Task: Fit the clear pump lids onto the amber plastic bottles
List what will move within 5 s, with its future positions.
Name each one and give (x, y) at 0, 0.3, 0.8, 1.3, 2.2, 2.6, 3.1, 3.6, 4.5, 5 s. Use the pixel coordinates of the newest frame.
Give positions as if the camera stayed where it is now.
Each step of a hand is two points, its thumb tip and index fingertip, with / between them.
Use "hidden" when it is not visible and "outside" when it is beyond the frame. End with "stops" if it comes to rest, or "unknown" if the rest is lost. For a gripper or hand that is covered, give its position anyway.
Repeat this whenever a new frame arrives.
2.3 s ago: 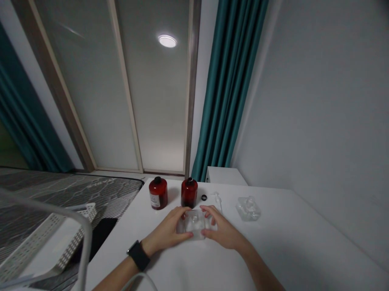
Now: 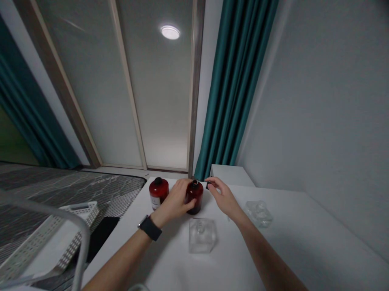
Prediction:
small black screw cap: (208, 185) (203, 183) (199, 186) stops
left hand: (193, 199)/(196, 184) (203, 206)/(197, 190) (197, 204)/(198, 183) (194, 198)/(197, 186) (195, 198)/(195, 188) (195, 198)/(194, 190) (195, 198)/(193, 190) (200, 189)/(201, 186) stops
right hand: (209, 184)/(205, 182) (203, 182)/(205, 182) (202, 188)/(199, 186) (203, 189)/(198, 187) (206, 187)/(200, 185) (205, 186)/(199, 184) (205, 186)/(200, 177) (196, 206)/(199, 176) stops

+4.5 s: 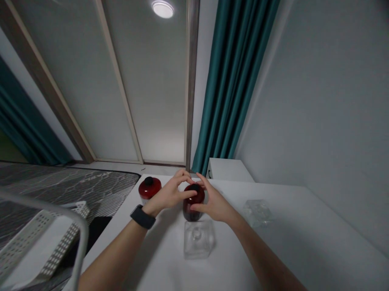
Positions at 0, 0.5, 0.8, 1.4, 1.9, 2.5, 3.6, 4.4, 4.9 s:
amber plastic bottle: (193, 203) (193, 203) (193, 202) (193, 203) (191, 206) (186, 189) stops
small black screw cap: (194, 187) (194, 187) (194, 187) (194, 188) (192, 190) (187, 174) stops
clear pump lid with tube: hidden hidden hidden hidden hidden hidden (222, 218) (222, 218) (216, 225)
left hand: (195, 191)/(194, 187) (197, 189)/(192, 188) (198, 190)/(192, 188) (193, 190)/(195, 185) (169, 215)/(175, 215) (188, 255)/(190, 223) (187, 249)/(191, 220) stops
right hand: (191, 209)/(196, 173) (190, 209)/(195, 174) (189, 210)/(195, 174) (189, 208)/(197, 174) (196, 207)/(200, 176) (187, 188)/(192, 164) (215, 220)/(206, 209) (221, 218)/(216, 217) (216, 212)/(210, 208)

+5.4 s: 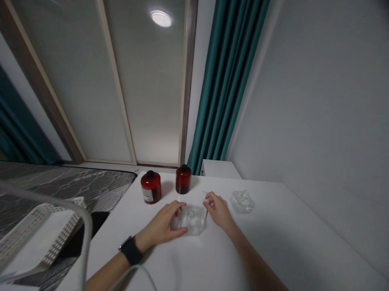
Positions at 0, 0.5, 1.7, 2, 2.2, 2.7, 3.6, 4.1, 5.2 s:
clear pump lid with tube: (207, 197) (216, 194) (193, 217) stops
right hand: (205, 203)/(205, 201) (215, 196)/(217, 195) (195, 220)/(198, 199) (194, 222)/(199, 197) (195, 220)/(200, 197) (195, 219)/(201, 195) (195, 220)/(199, 196) (196, 221)/(198, 197) (194, 218)/(197, 196)

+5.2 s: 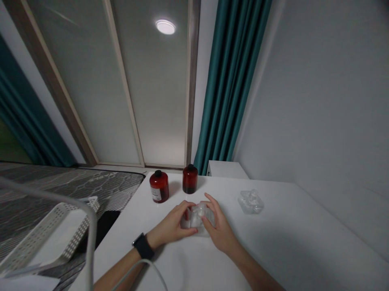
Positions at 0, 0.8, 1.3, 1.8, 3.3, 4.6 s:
clear square bottle: (199, 221) (199, 221) (199, 221) (199, 221) (212, 202) (211, 190)
clear pump lid with tube: (202, 209) (201, 209) (201, 209) (201, 208) (214, 191) (211, 179)
left hand: (196, 230)/(197, 208) (196, 231)/(197, 209) (199, 231)/(197, 210) (198, 231)/(197, 210) (190, 218)/(196, 214) (188, 217)/(194, 212)
right hand: (202, 216)/(204, 195) (202, 216)/(201, 200) (200, 217)/(198, 201) (203, 217)/(202, 198) (212, 207)/(217, 186) (208, 210)/(203, 196)

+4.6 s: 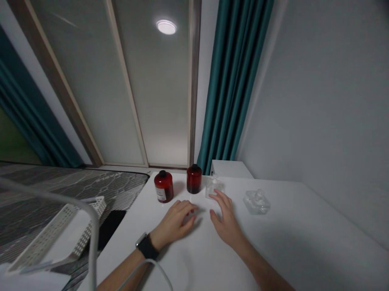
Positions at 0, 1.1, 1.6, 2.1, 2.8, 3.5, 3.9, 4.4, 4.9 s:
amber plastic bottle: (164, 188) (163, 186) (192, 208) (195, 210) (194, 210) (195, 210) (195, 211) stops
small black screw cap: (162, 173) (163, 173) (192, 193) (195, 194) (194, 194) (195, 194) (195, 196) stops
clear square bottle with pump: (257, 202) (257, 202) (257, 202) (257, 202) (252, 201) (220, 215) (221, 212) (230, 206) (233, 204)
left hand: (193, 216)/(199, 211) (168, 187)/(157, 172) (193, 212)/(188, 188) (195, 215)/(192, 191) (193, 213)/(191, 191) (193, 213)/(193, 191) (196, 215)/(194, 193) (196, 216)/(195, 194) (191, 200)/(197, 190)
right hand: (213, 209)/(208, 196) (209, 220)/(200, 211) (210, 217)/(203, 203) (215, 213)/(207, 202) (249, 195)/(249, 184) (216, 215)/(213, 197) (219, 210)/(216, 195) (227, 203)/(226, 190) (204, 219)/(206, 194)

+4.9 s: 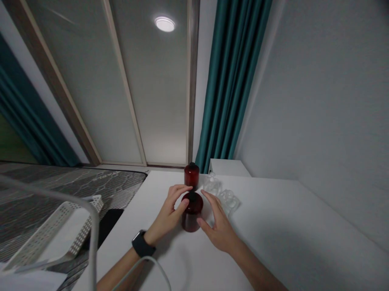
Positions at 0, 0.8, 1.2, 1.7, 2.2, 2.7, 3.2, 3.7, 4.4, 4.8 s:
amber plastic bottle: (192, 212) (195, 218) (201, 215) (201, 215) stops
small black screw cap: (193, 196) (195, 203) (203, 199) (203, 200) (203, 200) (202, 199) (203, 200) (200, 201) (181, 191) (173, 198)
left hand: (187, 198)/(194, 189) (196, 204)/(200, 200) (199, 212)/(196, 205) (196, 211)/(198, 197) (194, 212)/(199, 197) (195, 212)/(198, 196) (195, 213)/(200, 197) (197, 206)/(199, 198) (181, 194)/(184, 188) (171, 202)/(179, 196)
right hand: (200, 217)/(202, 193) (192, 227)/(203, 190) (197, 220)/(207, 190) (203, 219)/(209, 191) (203, 219)/(209, 192) (203, 220)/(208, 192) stops

